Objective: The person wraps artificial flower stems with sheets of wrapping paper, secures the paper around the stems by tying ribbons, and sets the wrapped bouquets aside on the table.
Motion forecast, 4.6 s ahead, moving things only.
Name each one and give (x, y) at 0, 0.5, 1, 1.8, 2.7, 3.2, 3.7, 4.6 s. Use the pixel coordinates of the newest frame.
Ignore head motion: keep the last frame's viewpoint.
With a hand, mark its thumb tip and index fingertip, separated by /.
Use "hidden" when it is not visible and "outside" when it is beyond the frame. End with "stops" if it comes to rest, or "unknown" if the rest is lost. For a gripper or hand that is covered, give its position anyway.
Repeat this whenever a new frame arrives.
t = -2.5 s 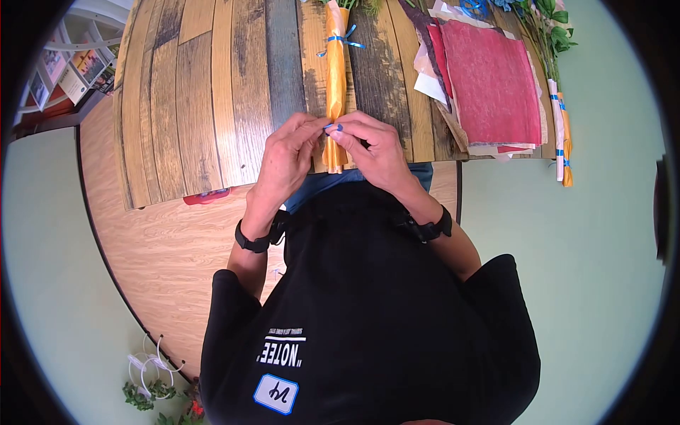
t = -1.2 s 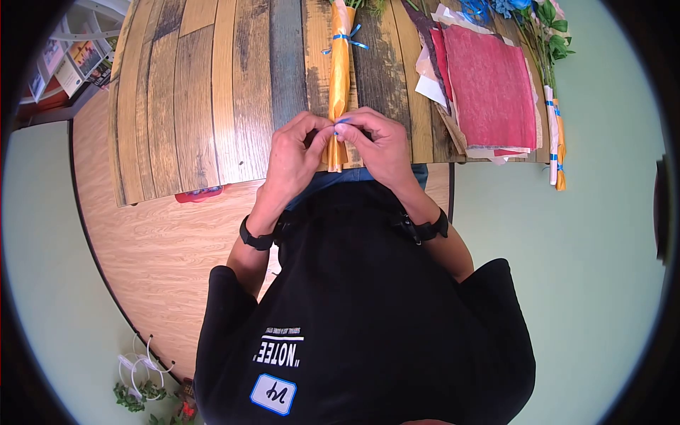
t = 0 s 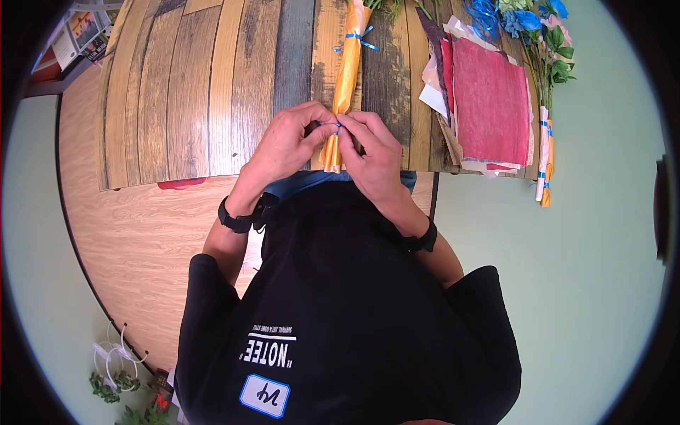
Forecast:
left hand: (332, 129)/(329, 125) (332, 128)/(329, 126) (330, 128)/(328, 127) (328, 125)/(328, 126) (318, 121)/(314, 120) (319, 121)/(314, 118) (320, 122)/(316, 119) (349, 135)/(340, 138)
right hand: (343, 133)/(343, 116) (342, 134)/(342, 116) (339, 141)/(343, 130) (344, 136)/(347, 125) (362, 139)/(368, 141) (365, 137)/(370, 137) (357, 127)/(350, 135) (342, 141)/(344, 131)

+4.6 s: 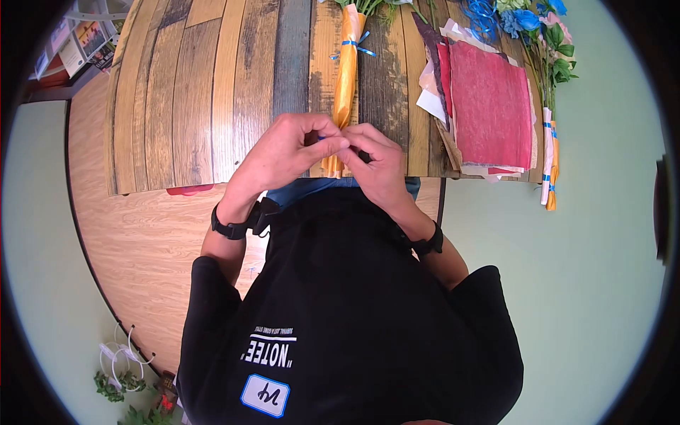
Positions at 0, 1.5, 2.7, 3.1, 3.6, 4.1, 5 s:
short blue ribbon: (323, 138) (342, 137) (344, 136) (342, 131) (340, 135) stops
left hand: (343, 143)/(335, 146) (326, 143)/(330, 136) (332, 134)/(330, 133) stops
right hand: (338, 149)/(339, 139) (345, 138)/(340, 135) (340, 140)/(343, 135) (344, 138)/(344, 122) (345, 139)/(346, 129) (345, 143)/(348, 134) (347, 145)/(348, 135)

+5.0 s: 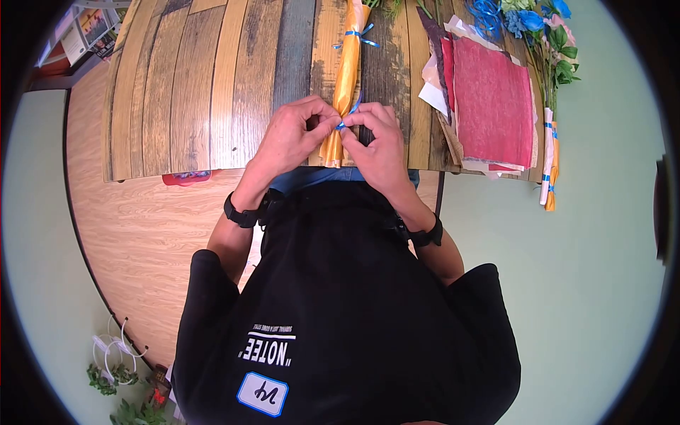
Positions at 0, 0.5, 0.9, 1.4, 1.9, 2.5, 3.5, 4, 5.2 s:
white rose bouquet in orange paper: (352, 44) (351, 44) (352, 43) (353, 43) (353, 41) (353, 36) (387, 8) outside (565, 141)
short blue ribbon: (341, 124) (341, 124) (339, 125) (342, 124) (337, 123) (337, 123) (346, 115) (322, 103) (557, 200)
left hand: (333, 121)/(332, 122) (333, 120)/(332, 121) (334, 122)/(331, 122) (333, 122)/(331, 122) (317, 119)/(312, 118) (315, 118)/(311, 115) (332, 105)/(343, 98) (309, 82)/(336, 72) (416, 103)/(417, 107)
right hand: (347, 133)/(349, 123) (345, 131)/(351, 125) (342, 135)/(348, 127) (347, 131)/(351, 129) (356, 132)/(360, 131) (359, 131)/(363, 131) (362, 22)/(358, 49) (391, 20)/(382, 33) (559, 155)/(568, 159)

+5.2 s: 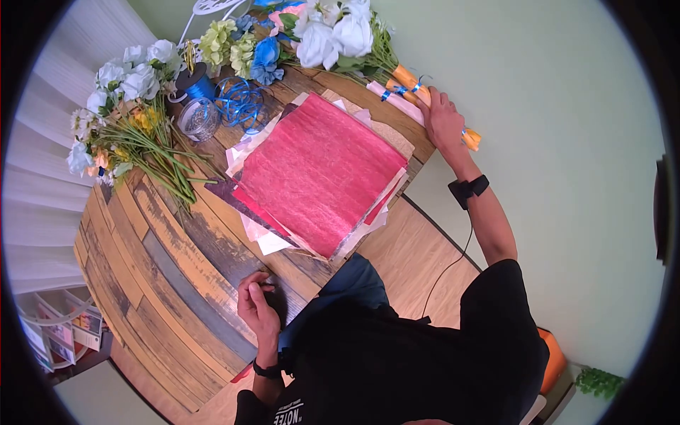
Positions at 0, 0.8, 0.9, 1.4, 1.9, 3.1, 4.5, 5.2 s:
white rose bouquet in orange paper: (409, 84) (404, 84) (403, 84) (402, 89) (397, 95) (378, 96) (370, 88) (364, 95)
left hand: (252, 283)/(261, 275) (253, 280)/(262, 272) (254, 279)/(263, 272) (283, 270)/(263, 248) (313, 266)/(317, 246) (306, 265)/(311, 250) (310, 269)/(313, 251) (309, 271)/(308, 253)
right hand: (420, 101)/(430, 91) (410, 98)/(421, 97) (410, 97)/(422, 99) (409, 101)/(423, 95) (405, 107)/(412, 94) (381, 110)/(390, 104) (373, 97)/(377, 85) (367, 106)/(376, 86)

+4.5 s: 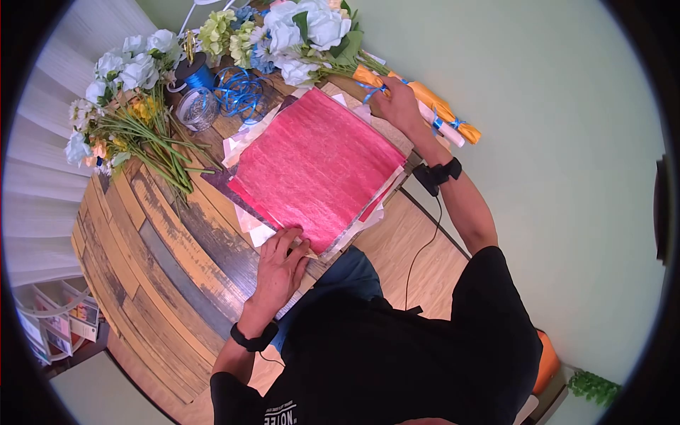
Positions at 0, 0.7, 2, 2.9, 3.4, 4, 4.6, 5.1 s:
bunch of pale blue roses and daisies: (133, 101) (133, 101) (133, 101) (143, 115) (143, 115) (142, 115) (112, 116) (89, 106)
left hand: (305, 261)/(308, 244) (303, 264)/(303, 246) (228, 330)/(219, 324) stops
right hand: (373, 90)/(378, 78) (366, 100)/(377, 80) (205, 173)/(216, 160) (161, 149)/(175, 135) (163, 141)/(177, 134) (170, 152)/(182, 143) (130, 143)/(140, 148) (103, 140)/(114, 146)

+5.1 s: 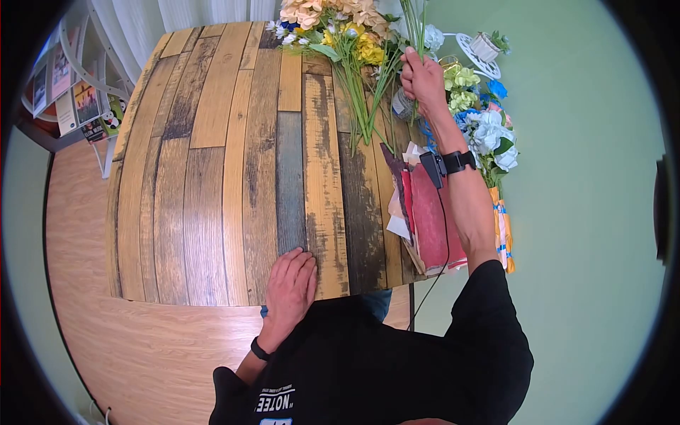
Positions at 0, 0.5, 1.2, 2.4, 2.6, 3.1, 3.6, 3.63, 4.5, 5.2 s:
bunch of pale blue roses and daisies: (414, 16) (427, 76) (423, 163) (300, 198) (274, 206) (282, 210) (305, 183) (304, 182) (266, 168) (261, 170)
left hand: (313, 271)/(312, 259) (316, 261)/(324, 241) (330, 258)/(355, 244) (342, 237)/(328, 213) (317, 231)/(319, 221) (317, 218)/(323, 219) (340, 216)/(342, 219) (341, 216)/(342, 218) (326, 227)/(331, 223) (320, 266)/(320, 276)
right hand: (409, 49)/(402, 61) (377, 136)/(362, 147) (359, 236)/(346, 236) (326, 264)/(329, 251) (316, 272)/(318, 256) (359, 256)/(331, 271) (346, 267)/(340, 280) (344, 268)/(339, 280) (332, 273)/(337, 265) (323, 292)/(321, 283)

